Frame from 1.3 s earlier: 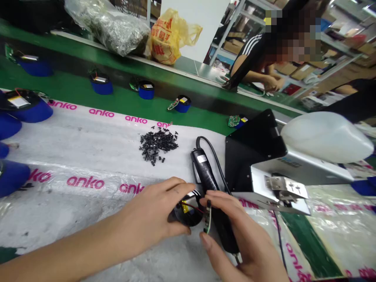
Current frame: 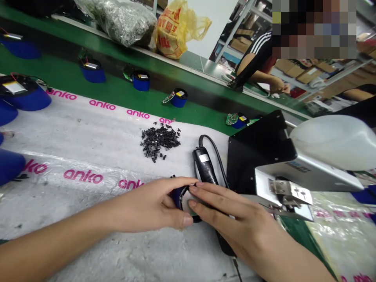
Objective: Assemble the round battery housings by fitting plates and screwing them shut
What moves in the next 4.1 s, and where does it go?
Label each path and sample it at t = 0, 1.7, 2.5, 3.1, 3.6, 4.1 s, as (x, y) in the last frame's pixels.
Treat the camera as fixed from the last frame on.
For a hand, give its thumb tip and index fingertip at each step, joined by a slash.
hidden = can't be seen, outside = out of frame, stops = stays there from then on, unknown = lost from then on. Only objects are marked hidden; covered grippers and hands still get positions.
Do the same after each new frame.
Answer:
round blue battery housing: (182, 202) hidden (193, 202) (192, 205) (190, 204) (180, 202)
round black cover: hidden (308, 164) outside (227, 224) (209, 214) (193, 207)
right hand: (217, 218)/(188, 201) (309, 159)/(312, 151) unknown

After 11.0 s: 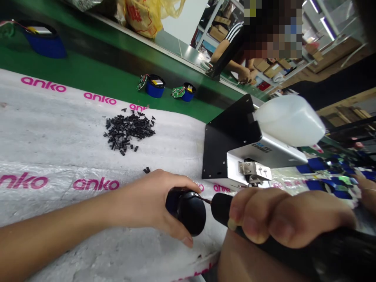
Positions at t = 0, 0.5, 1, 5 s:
black electric screwdriver: (288, 239) (345, 226) hidden (192, 181)
left hand: (189, 241)/(204, 204) (188, 249)/(202, 212) (192, 249)/(207, 206) unknown

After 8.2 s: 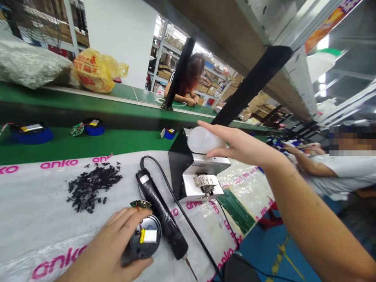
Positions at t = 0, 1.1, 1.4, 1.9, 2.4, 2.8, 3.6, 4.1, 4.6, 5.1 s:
round blue battery housing: (144, 237) (133, 248) (133, 248) (133, 248) (133, 248) (133, 248) (133, 248) (133, 248) (145, 241) (141, 240)
round grey-backed circuit plate: (141, 204) (142, 217) (143, 229) (138, 233) (133, 242) (148, 224) (144, 226) (143, 220) (158, 238) (157, 236)
small black plastic piece: hidden hidden (128, 209) (130, 214) (134, 217) (129, 217) (133, 218) hidden hidden hidden
right hand: (205, 154)/(198, 120) (148, 216)/(139, 217) (153, 238)/(144, 241) (148, 252)/(137, 236) (137, 246)/(142, 240) (150, 224)/(146, 211) (140, 227)/(146, 222) (143, 233)/(142, 208) (166, 243)/(143, 224) (156, 246)/(151, 221)

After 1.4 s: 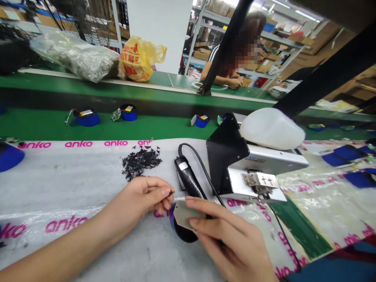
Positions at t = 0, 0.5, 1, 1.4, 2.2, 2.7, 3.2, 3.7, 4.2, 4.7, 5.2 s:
round blue battery housing: (182, 227) (182, 227) (182, 227) (182, 227) (182, 227) (182, 227) (186, 225) (182, 222) (181, 220) (176, 218) (181, 219)
round grey-backed circuit plate: (187, 215) (181, 216) (178, 223) (193, 211) (189, 212) (187, 206) (203, 228) (200, 225) (195, 237) (180, 220) (184, 218)
small black plastic piece: (172, 192) (174, 197) (178, 200) (174, 200) (177, 202) hidden hidden hidden hidden hidden hidden
left hand: (175, 188)/(175, 198) (179, 192)/(180, 206) (182, 195)/(183, 207) (179, 196)/(180, 205) (178, 200)/(182, 211) (179, 196)/(182, 206) (190, 256)/(192, 201) (184, 242)/(194, 201) (190, 213)/(195, 211) (177, 228)/(188, 197) (181, 212)/(189, 196)
right hand: (197, 226)/(190, 227) (191, 237)/(182, 220) (182, 229)/(187, 225) (196, 213)/(190, 198) (186, 213)/(190, 208) (187, 218)/(185, 194) (210, 235)/(187, 210) (198, 234)/(194, 208) (196, 243)/(189, 215) (184, 234)/(180, 220) (195, 228)/(180, 214)

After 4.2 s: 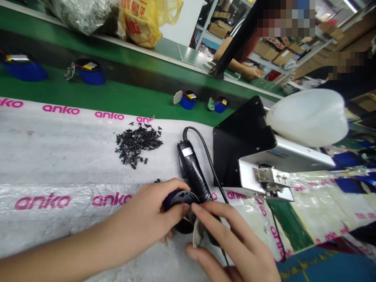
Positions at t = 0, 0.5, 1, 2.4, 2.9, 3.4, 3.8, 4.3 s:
round blue battery housing: (181, 210) (176, 208) (181, 210) hidden (187, 213) (183, 221) (173, 220) (165, 222)
round grey-backed circuit plate: (197, 232) (181, 211) (185, 208) hidden (190, 212) (185, 219) hidden hidden
round black cover: hidden hidden hidden (294, 144) (270, 270) (222, 229) (187, 229) (183, 227)
left hand: (191, 203)/(196, 202) (177, 219)/(189, 186) (182, 202)/(190, 184) unknown
right hand: (196, 237)/(192, 207) (185, 227)/(180, 211) (196, 220)/(181, 204) (290, 136)/(289, 132) (263, 279)/(248, 232) (206, 252)/(215, 206) (189, 256)/(186, 209) (182, 254)/(178, 209)

